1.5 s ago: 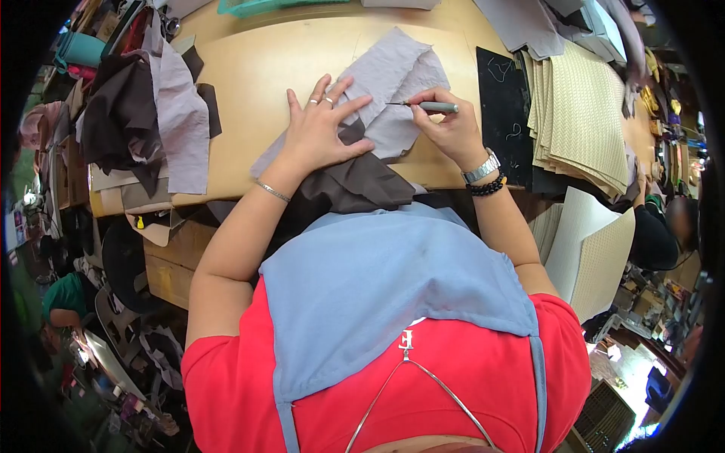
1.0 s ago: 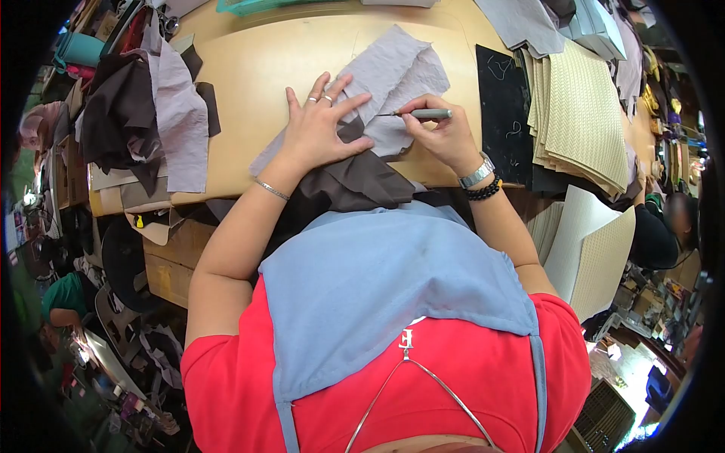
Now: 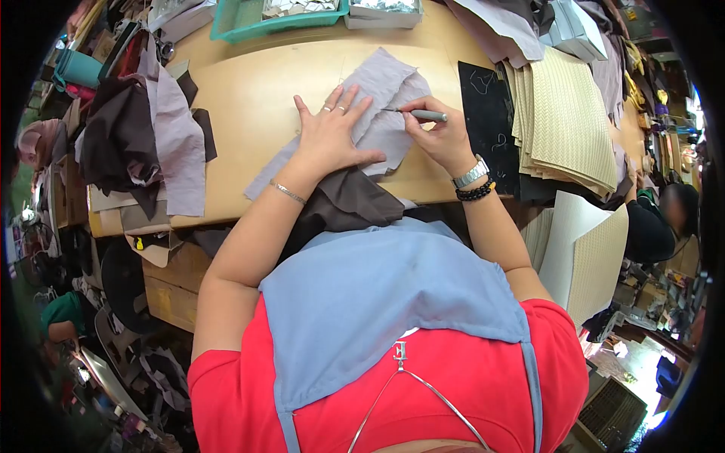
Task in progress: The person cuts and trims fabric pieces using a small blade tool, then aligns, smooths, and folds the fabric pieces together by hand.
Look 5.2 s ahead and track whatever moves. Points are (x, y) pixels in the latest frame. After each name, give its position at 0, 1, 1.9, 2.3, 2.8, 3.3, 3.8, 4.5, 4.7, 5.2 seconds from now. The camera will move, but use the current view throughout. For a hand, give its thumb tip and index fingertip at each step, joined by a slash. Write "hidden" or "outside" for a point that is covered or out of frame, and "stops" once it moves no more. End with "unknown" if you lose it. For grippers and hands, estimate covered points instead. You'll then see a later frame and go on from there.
small grey-handled blade tool: (419, 113) (421, 116) (422, 115) (423, 112) (429, 91) (463, 70) (429, 96) (432, 92) (441, 87) (443, 77)
right hand: (407, 118)/(404, 111) (407, 119)/(406, 113) (408, 119)/(406, 112) (409, 116)/(409, 107) (416, 95)/(415, 88) (447, 70)/(446, 65) (416, 99)/(415, 93) (420, 96)/(419, 90) (427, 90)/(427, 84) (429, 75)/(428, 70)

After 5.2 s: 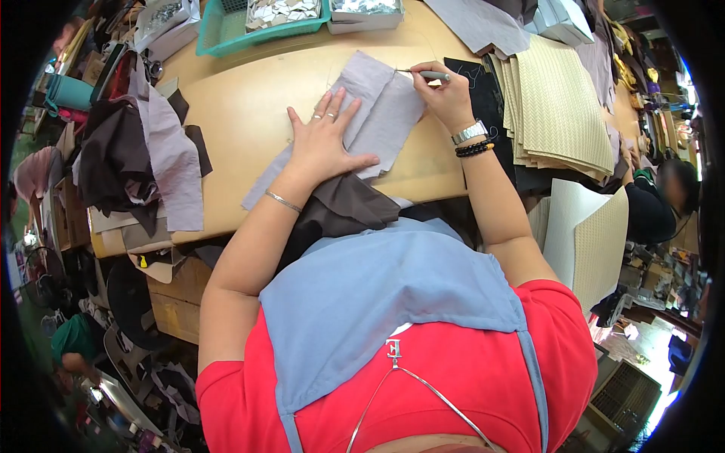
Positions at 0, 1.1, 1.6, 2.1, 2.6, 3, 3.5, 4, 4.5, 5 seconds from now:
small grey-handled blade tool: (428, 75) (431, 70) (435, 63) (411, 107) (413, 102) (403, 103) (400, 99) (405, 97) (406, 96) (397, 109)
right hand: (414, 74)/(413, 70) (417, 75)/(418, 72) (424, 64)/(425, 61) (395, 113)/(394, 109) (398, 108)/(396, 102) (390, 109)/(389, 104) (385, 103)/(384, 104) (392, 100)/(392, 101) (392, 99)/(393, 100) (382, 119)/(382, 118)

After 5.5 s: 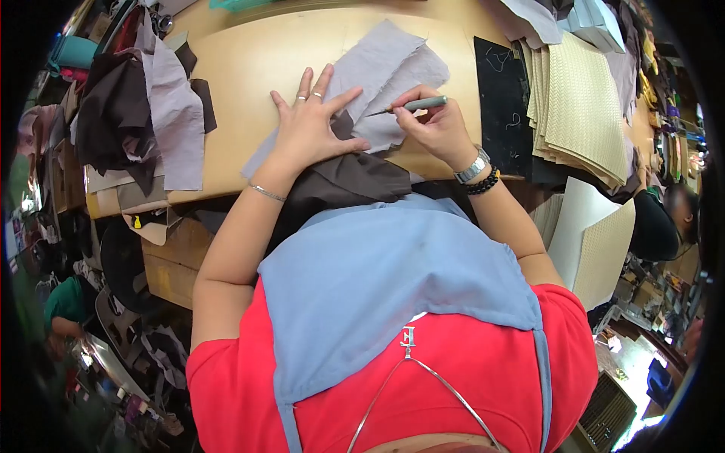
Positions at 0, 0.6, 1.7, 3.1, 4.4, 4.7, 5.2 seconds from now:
small grey-handled blade tool: (415, 105) (419, 101) (414, 87) (424, 101) (407, 116) (405, 116) (400, 124)
left hand: (361, 148)/(358, 92) (340, 120)/(353, 100) (385, 79)/(391, 46) unknown
right hand: (397, 113)/(396, 110) (400, 104)/(398, 100) (388, 96)/(386, 92) (394, 101)/(394, 97) (378, 121)/(376, 116) (376, 121)/(375, 116) (374, 128)/(373, 121)

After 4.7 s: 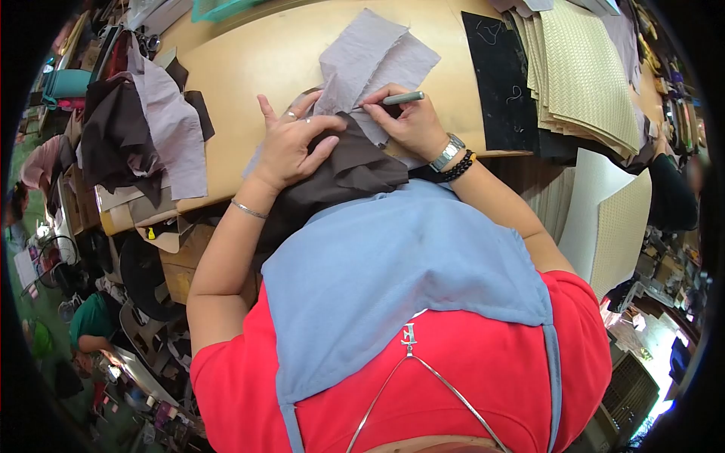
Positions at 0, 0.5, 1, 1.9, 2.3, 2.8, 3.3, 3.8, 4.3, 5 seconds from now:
small grey-handled blade tool: (395, 100) (390, 107) (389, 118) (389, 113) (392, 119) (485, 48) stops
lilac and dark brown sewn fabric piece: (348, 127) (344, 130) (341, 134) (344, 138) (342, 142) (345, 132) (334, 121) stops
left hand: (340, 141)/(340, 133) (339, 135)/(333, 122) (326, 142)/(350, 101) (324, 143)/(350, 103) (327, 143)/(351, 103) (366, 107)/(367, 73) (357, 93)/(341, 44) (362, 108)/(358, 59) (366, 110)/(362, 59) (373, 101)/(363, 51)
right hand: (368, 108)/(367, 104) (366, 115)/(365, 109) (367, 123)/(364, 117) (364, 125)/(362, 122) (371, 140)/(371, 137) (486, 67)/(494, 51) (384, 72)/(382, 59) (383, 74)/(372, 55) (381, 72)/(376, 56) (381, 69)/(376, 47)

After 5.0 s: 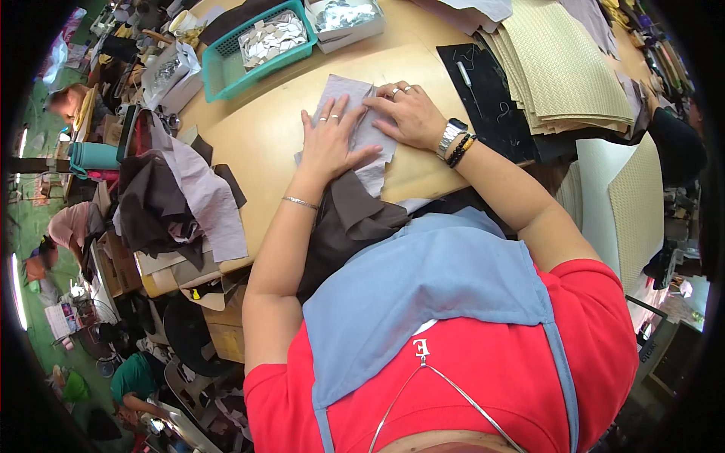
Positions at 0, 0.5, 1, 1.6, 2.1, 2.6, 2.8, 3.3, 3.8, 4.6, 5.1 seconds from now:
lilac and dark brown sewn fabric piece: (350, 178) (350, 176) (350, 176) (349, 177) (350, 179) (348, 183) (348, 184) (347, 184) (346, 184) (343, 189) (341, 191)
left hand: (379, 151)/(360, 108) (385, 139)/(364, 94) (387, 138)/(367, 93) (367, 155)/(357, 124) (363, 161)/(354, 134) (359, 174)/(348, 150) (359, 180)/(345, 157) (357, 193)/(341, 173) (351, 196)/(336, 176) (343, 197)/(335, 189) (325, 199)/(323, 198)
right hand: (379, 122)/(370, 103) (376, 120)/(374, 94) (374, 126)/(368, 95) (375, 125)/(368, 100) (375, 127)/(366, 109) (383, 126)/(361, 120) (382, 131)/(357, 124) (377, 144)/(352, 140) (374, 157)/(349, 154) (381, 182)/(344, 173) (375, 178)/(338, 177)

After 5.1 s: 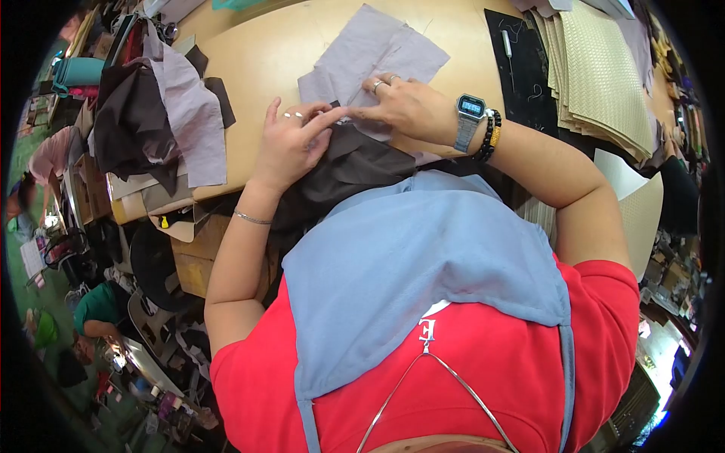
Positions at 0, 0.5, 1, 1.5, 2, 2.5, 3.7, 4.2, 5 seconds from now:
small grey-handled blade tool: (506, 46) (506, 46) (506, 46) (506, 46) (508, 48) (389, 82) (508, 41) (496, 50) (496, 50)
lilac and dark brown sewn fabric piece: (348, 126) (347, 126) (348, 126) (349, 127) (351, 128) (345, 127) (343, 127) (336, 131) (324, 134)
left hand: (327, 132)/(326, 130) (341, 123)/(328, 120) (333, 128)/(330, 124) (344, 135)/(325, 127) (346, 136)/(339, 105) (344, 136)/(337, 104) (343, 137)/(333, 99) (331, 141)/(317, 96) (295, 145)/(303, 120)
right hand: (388, 120)/(348, 110) (390, 127)/(354, 113) (391, 129)/(360, 118) (389, 128)/(356, 109) (509, 66)/(517, 67) (371, 92)/(375, 86) (503, 62)/(506, 48) (359, 135)/(352, 111) (351, 162)/(336, 119)

